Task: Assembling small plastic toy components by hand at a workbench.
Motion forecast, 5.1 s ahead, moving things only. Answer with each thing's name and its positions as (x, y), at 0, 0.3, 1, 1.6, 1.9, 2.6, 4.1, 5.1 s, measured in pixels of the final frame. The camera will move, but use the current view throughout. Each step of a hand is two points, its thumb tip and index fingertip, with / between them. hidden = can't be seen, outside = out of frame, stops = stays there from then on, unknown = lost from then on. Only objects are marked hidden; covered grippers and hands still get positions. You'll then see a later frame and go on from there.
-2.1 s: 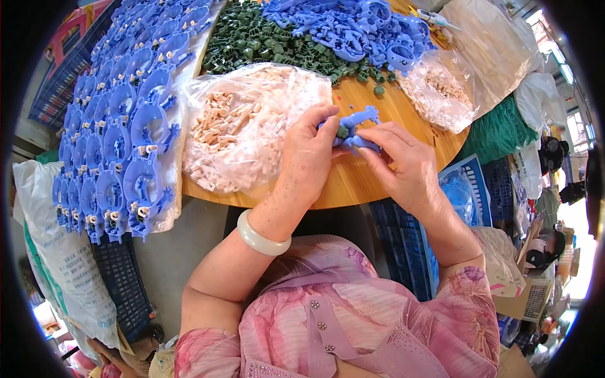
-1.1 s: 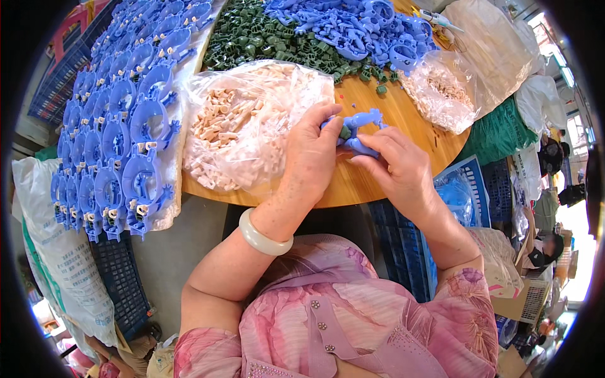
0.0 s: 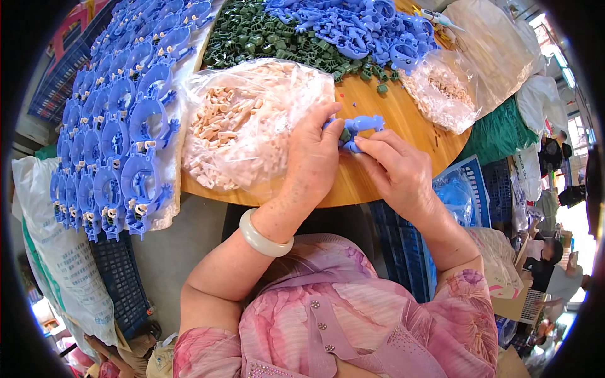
blue ring-shaped toy shell: (355, 131) (356, 132) (385, 129) (404, 116) (320, 43) (155, 5) hidden hidden
blue ring-shaped toy shell: hidden hidden hidden hidden hidden hidden (381, 10) (397, 20)
small blue toy arm: (353, 146) (355, 147) (375, 152) (350, 103) (332, 73) hidden hidden hidden
left hand: (337, 119)/(340, 107) (336, 121)/(338, 109) (362, 124)/(365, 104) (366, 133)/(388, 88) (282, 78)/(279, 24) (156, 11)/(141, 2) (383, 22)/outside (401, 29)/(396, 27)
right hand: (361, 156)/(362, 144) (364, 158)/(365, 142) (397, 143)/(403, 109) (425, 132)/(435, 129) (414, 109)/(415, 89) (352, 105)/(342, 97) (349, 93)/(342, 87) (392, 51)/(401, 41)

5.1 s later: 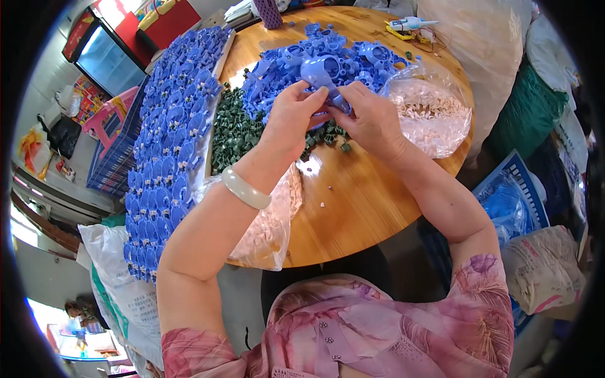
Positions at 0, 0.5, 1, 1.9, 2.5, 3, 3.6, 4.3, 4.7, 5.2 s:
blue ring-shaped toy shell: (323, 79) (267, 108) (315, 193) (321, 202) (325, 216) (323, 218) (304, 203) (310, 206) (308, 203) (305, 205)
small dark green plastic insert: hidden (332, 133) (353, 161) (320, 227) hidden hidden (312, 223) (314, 226) (316, 228) hidden
small beige plastic peg: hidden hidden hidden hidden hidden hidden (287, 207) (298, 219) (304, 225) (306, 228)
left hand: (326, 89)/(328, 86) (270, 126)/(279, 111) (307, 211)/(321, 188) (311, 219)/(322, 192) (307, 211)/(318, 193) (309, 210)/(318, 196) (296, 221)/(308, 192) (305, 229)/(312, 194) (301, 229)/(308, 193) (305, 235)/(298, 192)
right hand: (334, 112)/(338, 97) (336, 134)/(338, 128) (360, 169)/(362, 163) (333, 235)/(328, 229) (284, 213)/(280, 206) (245, 217)/(243, 213) (297, 211)/(292, 206) (321, 234)/(306, 227) (313, 227)/(307, 218) (312, 228)/(315, 226)

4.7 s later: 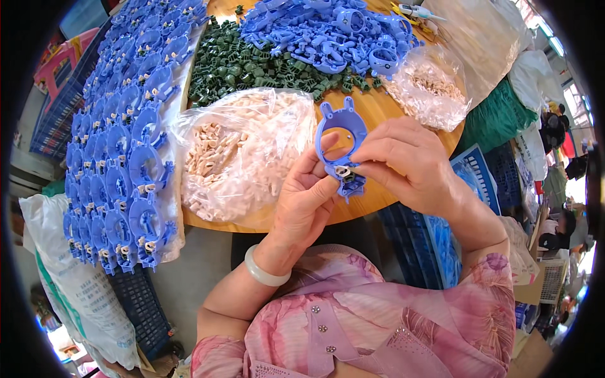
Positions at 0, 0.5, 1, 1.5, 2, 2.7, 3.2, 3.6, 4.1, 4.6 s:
blue ring-shaped toy shell: (341, 146) (338, 149) (337, 150) (335, 150) (330, 151) (335, 149) (343, 158) (345, 161) (339, 157) (340, 152)
small dark green plastic insert: (349, 178) hidden hidden hidden hidden (346, 176) (346, 186) (347, 190) (343, 184) (346, 179)
small beige plastic peg: (342, 171) (341, 176) (340, 178) (333, 178) (334, 179) (334, 177) (333, 181) (335, 185) (329, 181) (336, 179)
left hand: (337, 177)/(336, 136) (340, 184)/(324, 133) (341, 190)/(323, 137) (336, 186)/(324, 138) (335, 190)/(319, 137) (334, 183)/(326, 136) (328, 186)/(336, 142) (327, 189)/(338, 145) (326, 188)/(334, 142) (330, 185)/(329, 138)
right hand: (362, 173)/(361, 161) (355, 175)/(360, 172) (352, 183)/(359, 181) (348, 182)/(351, 180) (351, 186)/(350, 175) (368, 154)/(361, 141) (438, 81)/(439, 79) (439, 77)/(438, 77) (429, 86)/(416, 81) (394, 151)/(386, 148)

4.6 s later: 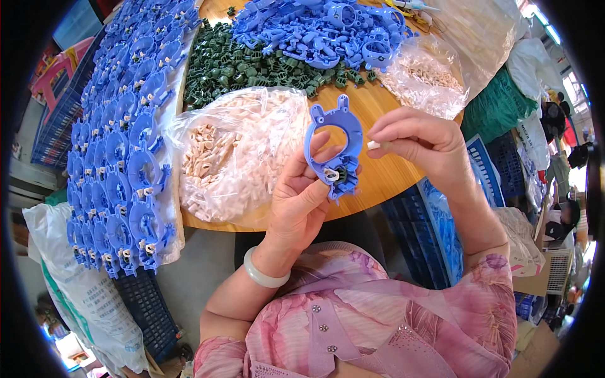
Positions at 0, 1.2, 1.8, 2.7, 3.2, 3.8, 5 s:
small beige plastic peg: (331, 175) (330, 171) (335, 173) (338, 175) (339, 177) (335, 179) (337, 186)
small beige plastic peg: (373, 145) (355, 162) (353, 163) (348, 160) (347, 161) (347, 165) (348, 168)
left hand: (324, 180)/(323, 134) (323, 174)/(320, 131) (329, 181)/(320, 134) (331, 185)/(318, 134) (335, 188)/(317, 137) (330, 189)/(315, 137) (338, 199)/(318, 143)
right hand: (389, 143)/(380, 141) (372, 158)/(365, 150) (372, 168)/(367, 163) (360, 169)/(357, 162) (356, 170)/(362, 166) (359, 175)/(360, 169) (350, 191)/(357, 187)

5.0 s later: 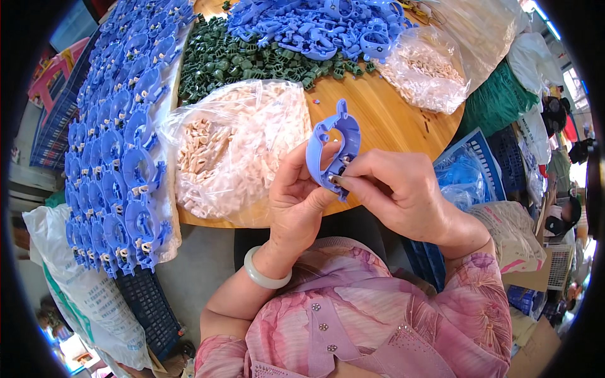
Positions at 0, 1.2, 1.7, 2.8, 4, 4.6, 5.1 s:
blue ring-shaped toy shell: (334, 149) (348, 149) (366, 134) (341, 138) stops
small dark green plastic insert: hidden (345, 177) hidden (329, 149) (328, 150) (324, 148) (323, 150)
small beige plastic peg: (335, 180) (337, 167) hidden hidden hidden hidden hidden
small beige plastic peg: (346, 161) (357, 167) hidden hidden hidden hidden hidden
left hand: (336, 193)/(314, 136) (326, 168)/(337, 135) (360, 199)/(388, 170) (318, 144)/(315, 116) (316, 146)/(313, 120) (314, 143)/(310, 117) (311, 145)/(308, 120)
right hand: (348, 184)/(355, 181) (354, 115)/(340, 99) (371, 112)/(360, 113) (360, 134)/(357, 129) (331, 35)/(326, 21) (357, 98)/(353, 91) (362, 109)/(359, 96)

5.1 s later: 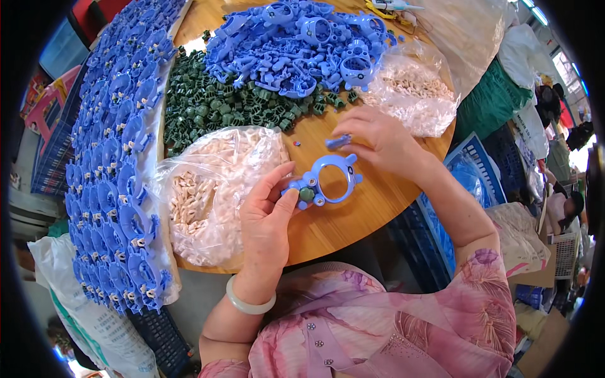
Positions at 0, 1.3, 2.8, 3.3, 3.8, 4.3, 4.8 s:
small blue toy arm: (337, 142) (323, 176) (320, 178) (328, 170) stops
right hand: (345, 145)/(342, 131) (335, 162)/(328, 166) (337, 180)/(325, 168) (331, 142)/(322, 135) (275, 83)/(273, 65) (287, 82)/(285, 75) (310, 78)/(297, 65)

